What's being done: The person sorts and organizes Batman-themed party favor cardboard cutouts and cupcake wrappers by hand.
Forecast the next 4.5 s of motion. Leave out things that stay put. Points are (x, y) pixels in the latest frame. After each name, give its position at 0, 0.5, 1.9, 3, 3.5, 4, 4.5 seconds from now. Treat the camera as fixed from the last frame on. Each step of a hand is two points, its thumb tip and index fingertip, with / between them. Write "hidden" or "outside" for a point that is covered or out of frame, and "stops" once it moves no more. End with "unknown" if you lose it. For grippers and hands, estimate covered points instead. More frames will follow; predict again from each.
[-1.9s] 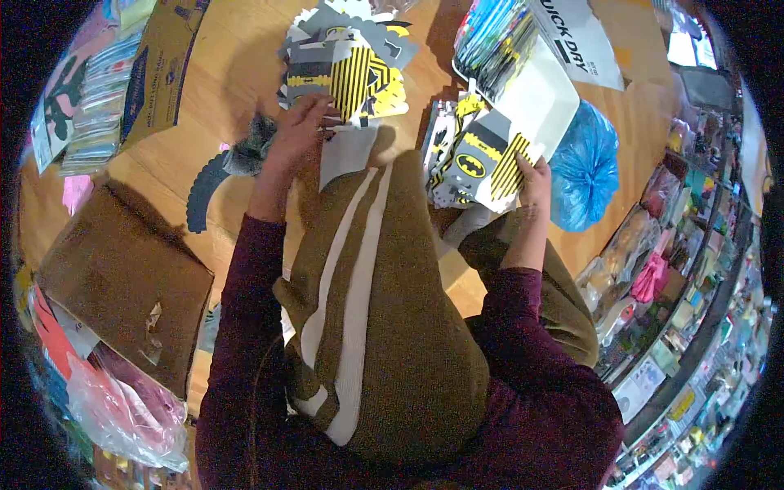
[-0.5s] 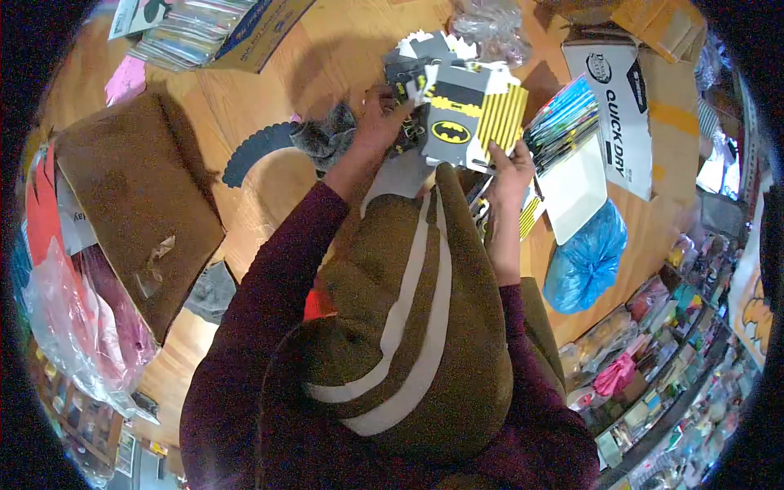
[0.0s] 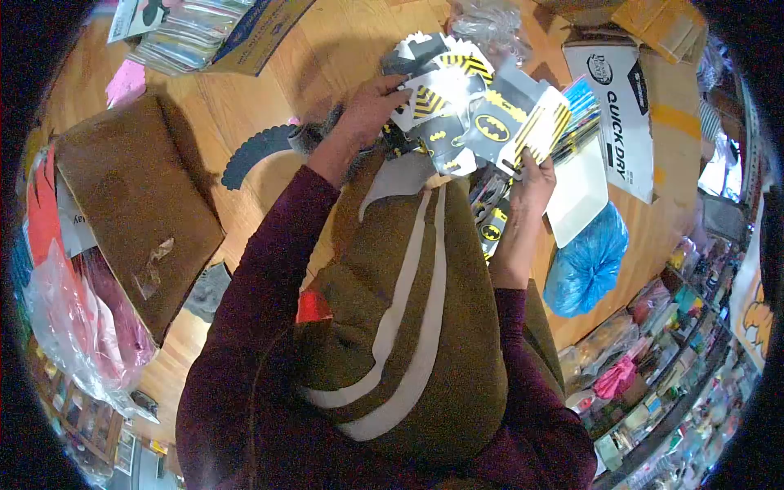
gray Batman favor box with yellow stripes: (514, 122) (482, 107) (482, 94) (535, 91) (638, 240) (648, 291) (653, 292)
striped gray Batman favor box cutouts: (435, 113) (428, 100) (444, 97) (510, 118) (654, 235) hidden hidden
left hand: (415, 94)/(415, 90) (410, 88)/(407, 80) (428, 122)/(428, 92) (478, 85)/(487, 73) (633, 223)/(647, 187) unknown
right hand: (524, 151)/(531, 142) (503, 139)/(508, 129) (496, 129)/(506, 118) (542, 142)/(550, 123) (635, 263)/(639, 248) (638, 312)/(645, 296) (638, 307)/(644, 289)

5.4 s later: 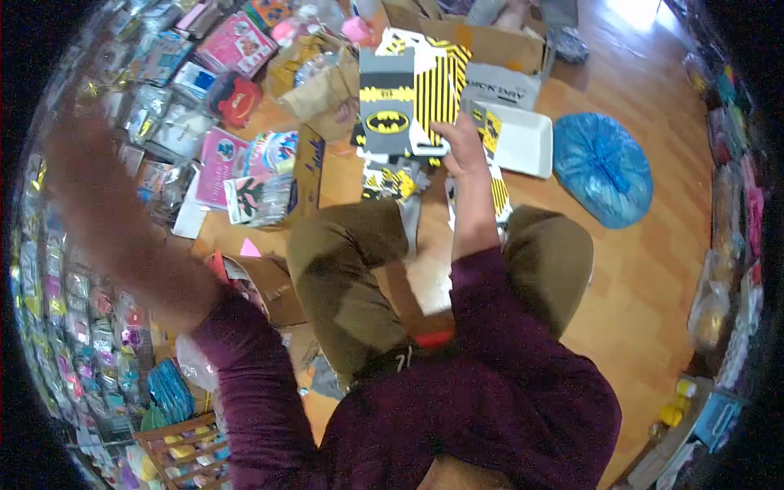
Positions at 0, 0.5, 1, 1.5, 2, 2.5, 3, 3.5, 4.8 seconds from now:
gray Batman favor box with yellow stripes: (408, 104) (391, 121) (487, 178) (484, 192) (480, 204) (483, 210) (485, 204) (487, 202) (492, 203)
thick stack of flat Batman favor boxes: (480, 196) (480, 196) (480, 196) (479, 201) (478, 207) (481, 213) (483, 207) (474, 202) (476, 201)
left hand: (324, 98)/(322, 89) (364, 101)/(363, 100) (440, 182)/(444, 195) (451, 193)/(441, 201) (467, 196)/(466, 201) (468, 207)/(464, 214) (477, 197)/(472, 202) (481, 204)/(452, 186) (459, 183)/(464, 189)
right hand: (430, 125)/(427, 106) (410, 123)/(412, 109) (501, 179)/(503, 172) (496, 195)/(515, 191) (489, 195)/(505, 195) (495, 196)/(503, 202) (496, 192)/(498, 200) (491, 199)/(503, 202) (505, 185)/(504, 191)

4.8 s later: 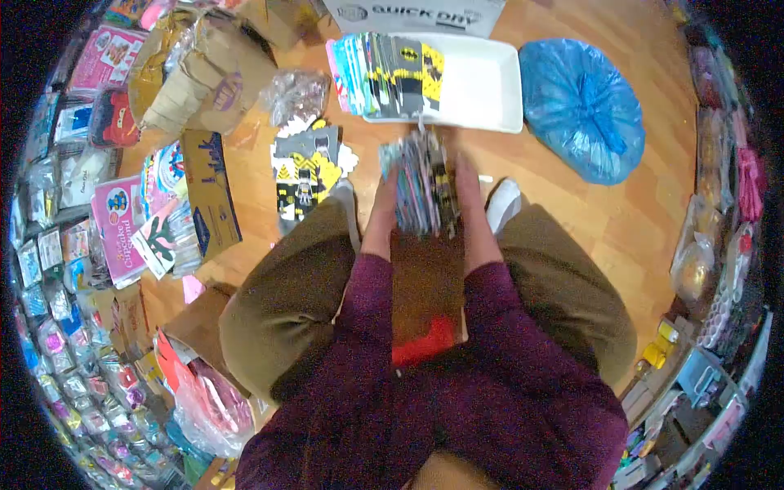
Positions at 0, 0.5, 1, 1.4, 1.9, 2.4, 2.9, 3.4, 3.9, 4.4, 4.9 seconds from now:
gray Batman favor box with yellow stripes: (443, 181) (430, 183) (438, 155) (491, 100) (475, 84) stops
thick stack of flat Batman favor boxes: (421, 181) (415, 186) (426, 146) (481, 97) (473, 82) stops
dark gray cloth: hidden hidden hidden hidden hidden hidden hidden hidden (225, 336) (252, 242) (271, 249)
left hand: (393, 166)/(402, 165) (403, 180)/(408, 178) (386, 152)/(415, 139) (443, 74)/(463, 79) (466, 76)/(445, 67) (469, 68)/(447, 66) (275, 31)/(277, 24) (210, 366)/(218, 353) (160, 343)/(167, 328) (242, 211)/(239, 207) (261, 247)/(261, 235)
right hand: (458, 155)/(457, 156) (423, 168)/(442, 159) (450, 131)/(491, 105) (501, 90)/(499, 100) (489, 82)/(507, 93) (487, 89)/(514, 77) (488, 2)/outside unknown

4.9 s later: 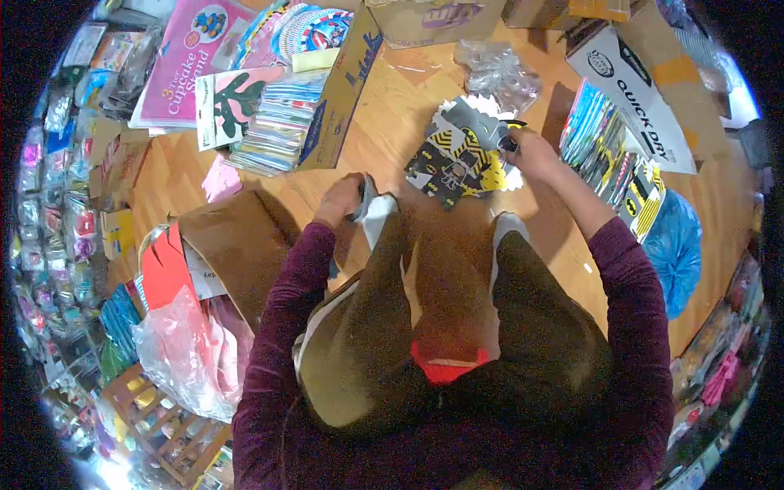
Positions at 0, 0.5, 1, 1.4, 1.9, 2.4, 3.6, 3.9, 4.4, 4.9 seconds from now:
black Batman favor box with chevrons: (446, 165) (446, 164) (450, 183) (461, 187) (456, 183) (461, 148) (387, 113) (390, 122) (388, 137) (393, 140)
gray and yellow Batman popcorn box: (478, 137) (477, 145) (475, 154) (486, 164) (484, 154) (487, 159) (483, 132) (480, 132) (513, 156) (471, 128)
dark gray cloth: (363, 198) (356, 184) stops
left hand: (357, 191)/(363, 177) (416, 157)/(411, 134) (435, 184)/(418, 163) (440, 183)/(425, 161) (432, 181)/(422, 168) (429, 148)/(431, 135) (369, 110)/(371, 107) (372, 123)/(372, 115) (366, 136)/(366, 127) (371, 137)/(375, 131)
right hand: (505, 157)/(509, 138) (495, 170)/(498, 134) (499, 177)/(505, 148) (510, 176)/(521, 160) (513, 151)/(516, 145) (499, 135)/(496, 136) (507, 139)/(516, 140) (501, 152)/(524, 115) (533, 150)/(531, 141) (498, 125)/(505, 112)

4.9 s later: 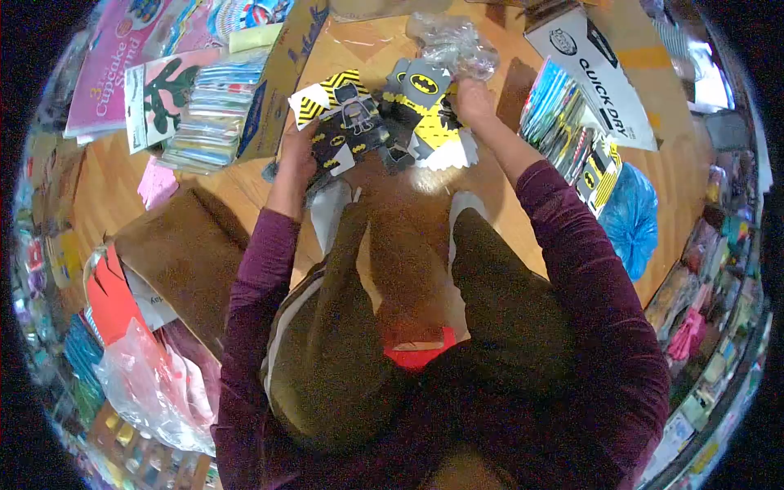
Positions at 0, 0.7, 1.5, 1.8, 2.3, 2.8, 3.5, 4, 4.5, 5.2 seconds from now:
black Batman favor box with chevrons: (339, 120) (341, 116) (345, 176) (341, 177) hidden hidden hidden hidden hidden hidden
gray and yellow Batman popcorn box: (423, 104) (471, 119) (336, 137) (332, 132) (334, 130) (351, 136) (329, 98) (350, 90) (374, 82) (602, 99)
gray and black Batman popcorn box: (411, 107) (411, 107) (411, 107) (417, 118) (420, 90) (396, 147) (325, 143) (329, 152) (365, 136) (590, 134)
left hand: (317, 119)/(321, 112) (317, 115)/(317, 102) (314, 150)/(315, 138) (310, 148)/(309, 134) (316, 152)/(312, 131) (366, 141)/(373, 123) (300, 136)/(295, 127) (310, 148)/(309, 140) (341, 131)/(343, 114) (393, 139)/(403, 127)
right hand: (453, 101)/(460, 87) (495, 114)/(488, 100) (471, 107)/(473, 107) (444, 133)/(453, 124) (498, 62)/(496, 58) (392, 89)/(396, 77) (466, 131)/(477, 132) (439, 150)/(455, 138) (458, 113)/(460, 112) (584, 151)/(588, 142)

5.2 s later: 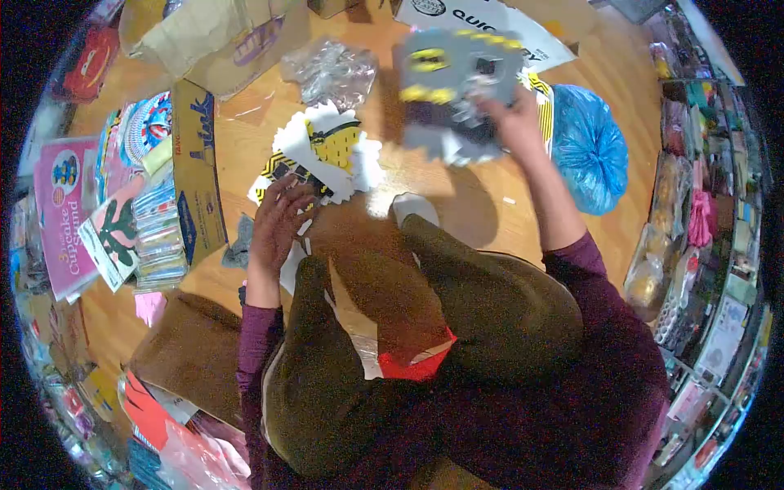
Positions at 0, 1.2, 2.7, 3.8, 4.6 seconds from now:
gray and black Batman popcorn box: (459, 88) (500, 123) hidden hidden hidden
black Batman favor box with chevrons: (288, 181) (287, 194) (543, 111) (495, 118) (495, 118)
yellow Batman cupcake wrapper: (336, 143) (336, 143) (336, 143) (327, 124) (325, 148)
blue scalloped cupcake wrapper with white back: (306, 157) (306, 157) (306, 157) (306, 157) (301, 179)
left hand: (284, 199)/(294, 179) (269, 207)/(245, 198) (290, 229)/(291, 223) (277, 207)/(274, 197) (300, 186)/(286, 184)
right hand: (477, 105)/(479, 92) (357, 169)/(356, 155) (556, 125)/(556, 123) (371, 117)/(373, 114) (364, 150)/(370, 144)

